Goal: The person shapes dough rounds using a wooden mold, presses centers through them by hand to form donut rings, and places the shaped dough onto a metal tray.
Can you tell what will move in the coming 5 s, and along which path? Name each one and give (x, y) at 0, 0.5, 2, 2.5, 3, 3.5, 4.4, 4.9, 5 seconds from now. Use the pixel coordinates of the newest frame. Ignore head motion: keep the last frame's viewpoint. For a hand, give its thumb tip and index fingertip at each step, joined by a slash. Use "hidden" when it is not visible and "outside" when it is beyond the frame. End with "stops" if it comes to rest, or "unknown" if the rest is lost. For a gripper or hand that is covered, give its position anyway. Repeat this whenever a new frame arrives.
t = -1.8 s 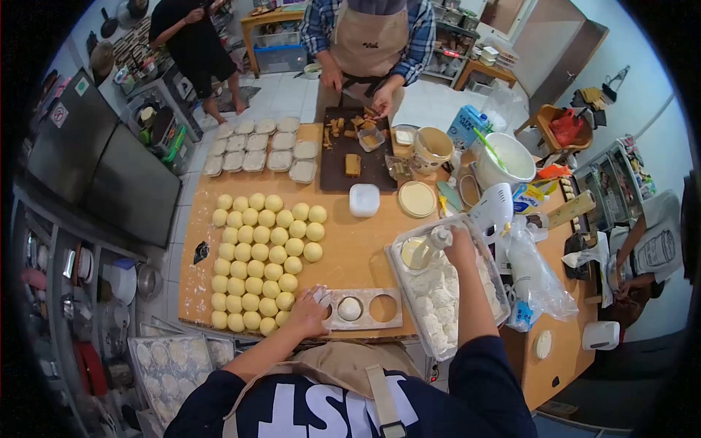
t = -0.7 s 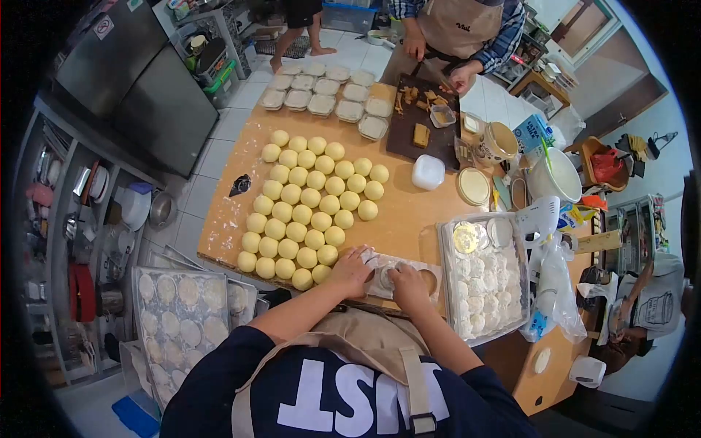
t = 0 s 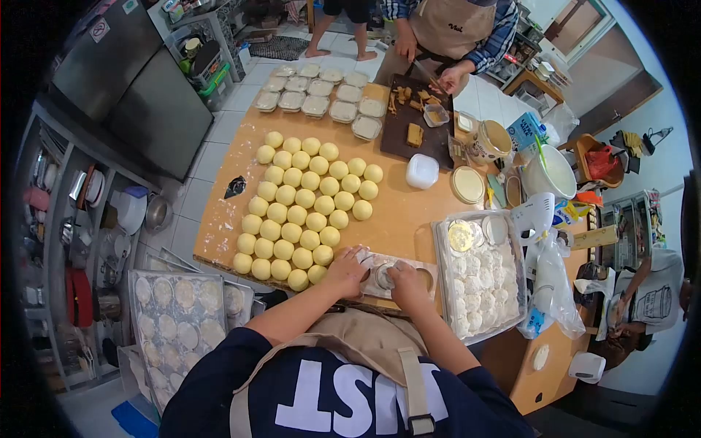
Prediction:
small round white dough press: (386, 277) (383, 277) (382, 276) (388, 275) (383, 276) (407, 262) (383, 278) (414, 237) (416, 237)
right hand: (398, 285)/(391, 276) (395, 285)/(389, 278) (395, 282)/(387, 275) (404, 284)/(395, 275) (395, 284)/(388, 278) (417, 269)/(413, 262) (395, 286)/(387, 277) (421, 242)/(418, 233) (422, 244)/(418, 233)

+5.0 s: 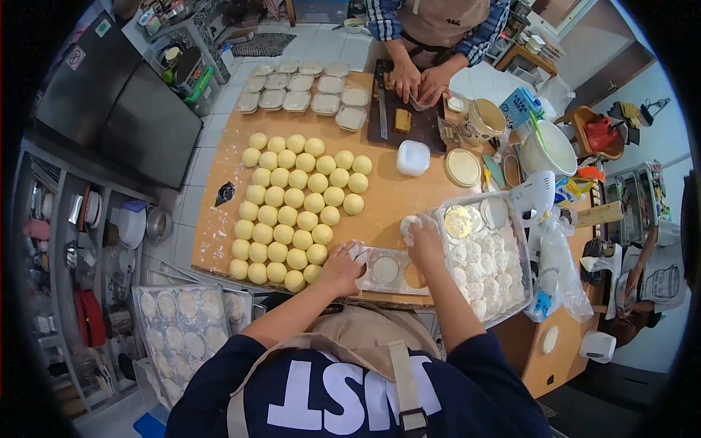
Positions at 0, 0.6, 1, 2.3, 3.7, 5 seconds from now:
three-hole flour-dusted mold board: (384, 270) (384, 270) (384, 270) (325, 256) (386, 275) (386, 275)
floured dough round: (384, 269) (383, 269) (381, 270) (391, 272) (397, 224) (431, 252)
right hand: (417, 234)/(412, 223) (394, 281)/(392, 270) (397, 275)/(396, 261) (405, 279)/(406, 264) (399, 236)/(418, 219) (423, 248)/(460, 207)

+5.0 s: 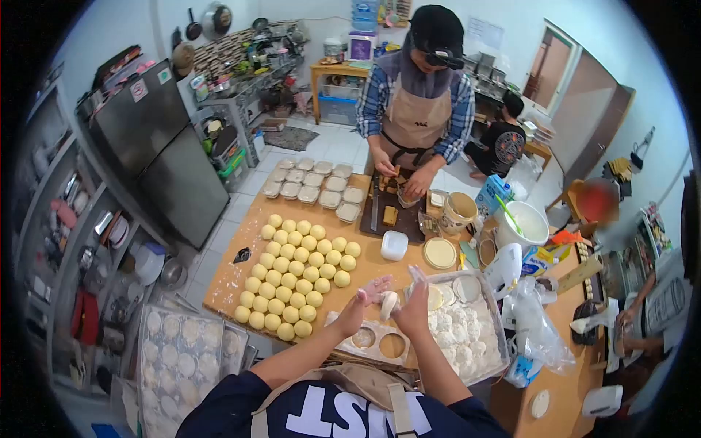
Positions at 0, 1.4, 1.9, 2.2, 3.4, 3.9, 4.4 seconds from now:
floured dough round: (389, 304) (202, 333) (199, 331) (200, 331) (208, 333) (210, 332) (204, 333)
left hand: (356, 288)/(386, 278) (172, 331)/(192, 324) (172, 322)/(192, 320) (178, 320)/(195, 320) (184, 315)/(204, 319) (187, 323)/(202, 326) (208, 350)/(198, 332)
right hand: (383, 302)/(411, 269) (196, 310)/(197, 318) (194, 309)/(197, 317) (190, 307)/(195, 312) (197, 314)/(200, 316) (200, 319)/(211, 317) (212, 324)/(210, 321)

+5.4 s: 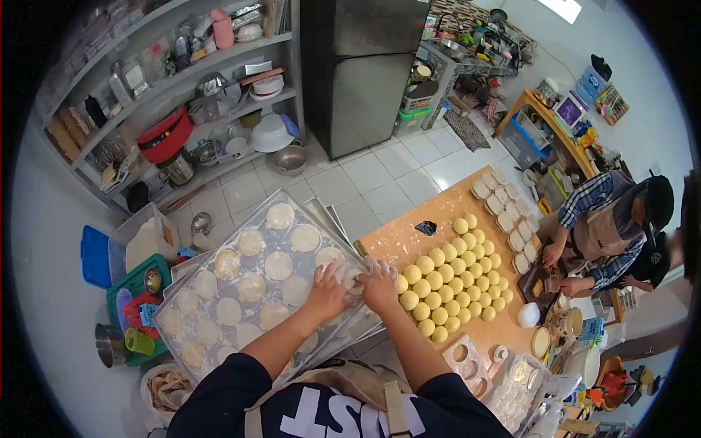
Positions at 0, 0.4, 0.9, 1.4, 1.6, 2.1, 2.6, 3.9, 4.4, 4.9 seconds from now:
floured dough round: hidden hidden hidden hidden hidden hidden (517, 395) (470, 370) stops
left hand: (350, 305)/(349, 282) (361, 314)/(362, 281) (545, 352)/(566, 315) (511, 419)/(529, 400) (521, 418)/(537, 395) (518, 410)/(537, 387) (449, 380)/(471, 356) (451, 376)/(468, 355) (450, 376)/(470, 352) (450, 376)/(476, 354)
right hand: (364, 283)/(359, 279) (426, 301)/(427, 289) (540, 414)/(546, 410) (519, 413)/(520, 411) (522, 415)/(523, 413) (520, 418)/(522, 413) (523, 394)/(521, 385) (538, 417)/(542, 411) (532, 420)/(526, 427) (549, 422)/(544, 427)

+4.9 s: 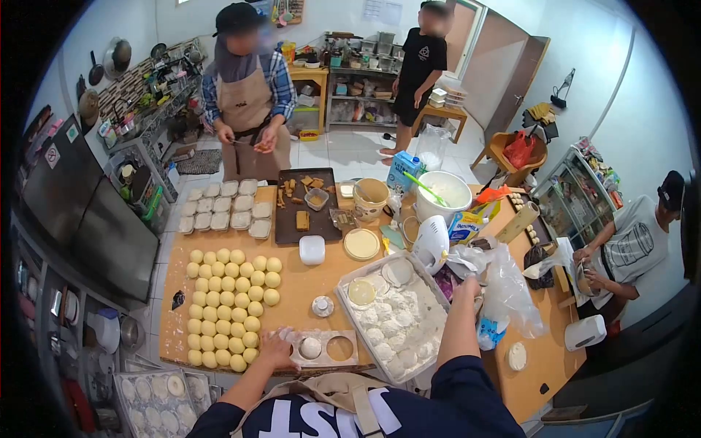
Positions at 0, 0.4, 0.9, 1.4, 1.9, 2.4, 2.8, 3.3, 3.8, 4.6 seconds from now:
small round white dough press: (322, 306) (322, 306) (322, 306) (322, 306) (322, 306) (322, 306) (322, 306) (318, 304) (304, 347) (304, 349)
small silver digital scale: (468, 261) (478, 259) (518, 204) (489, 181) (481, 193) (482, 189) (456, 177) hidden hidden hidden
clear plastic bag: (508, 293) (493, 286) stops
right hand: (469, 273)/(475, 276) (485, 263)/(496, 266) (525, 214)/(532, 213) (494, 189)/(502, 182) (480, 202)/(486, 201) (485, 196)/(491, 194) (342, 302)/(333, 296) (326, 310)/(321, 302) (319, 351)/(310, 343) (315, 352)/(309, 345)

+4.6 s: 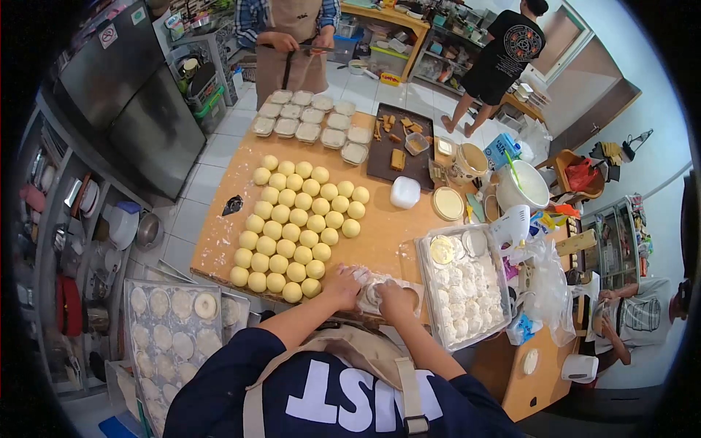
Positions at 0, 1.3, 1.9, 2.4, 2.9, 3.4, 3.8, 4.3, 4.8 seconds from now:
small round white dough press: (373, 293) (374, 293) (375, 293) (372, 293) (379, 293) (373, 293) (388, 280) (374, 293) (374, 293)
right hand: (386, 299)/(381, 291) (384, 298)/(379, 291) (387, 299)/(379, 290) (383, 301)/(378, 293) (393, 300)/(384, 290) (383, 299)/(378, 294) (398, 288)/(391, 281) (385, 299)/(378, 294) (385, 299)/(379, 293)

